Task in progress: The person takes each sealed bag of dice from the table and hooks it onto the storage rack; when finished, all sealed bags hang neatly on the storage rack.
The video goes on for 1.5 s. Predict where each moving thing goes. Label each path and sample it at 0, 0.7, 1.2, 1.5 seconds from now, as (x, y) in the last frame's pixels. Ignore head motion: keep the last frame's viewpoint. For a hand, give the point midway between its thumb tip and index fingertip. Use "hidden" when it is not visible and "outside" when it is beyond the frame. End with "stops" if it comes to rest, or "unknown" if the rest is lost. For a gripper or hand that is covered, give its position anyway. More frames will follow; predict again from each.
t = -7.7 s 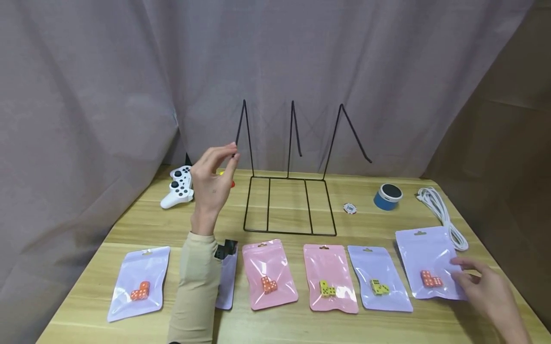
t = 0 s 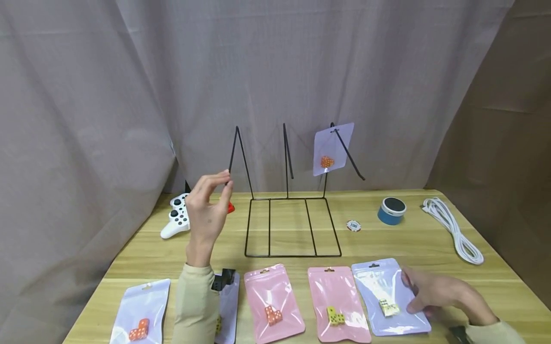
purple bag of yellow dice: (388, 296) (390, 276) (375, 241) hidden
right hand: (414, 298) (414, 276) (403, 249) unknown

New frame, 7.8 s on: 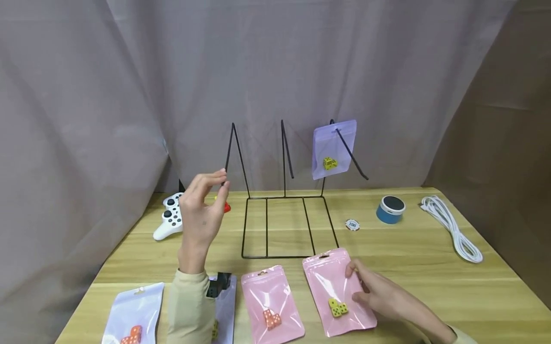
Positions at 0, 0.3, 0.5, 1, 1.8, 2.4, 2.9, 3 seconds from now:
pink bag of yellow dice: (337, 291) (333, 281) (331, 272) (325, 257) (303, 220) (291, 207) (288, 197) (287, 195)
right hand: (357, 283) (356, 274) (355, 271) (350, 258) (329, 223) (317, 210) (312, 198) (312, 197)

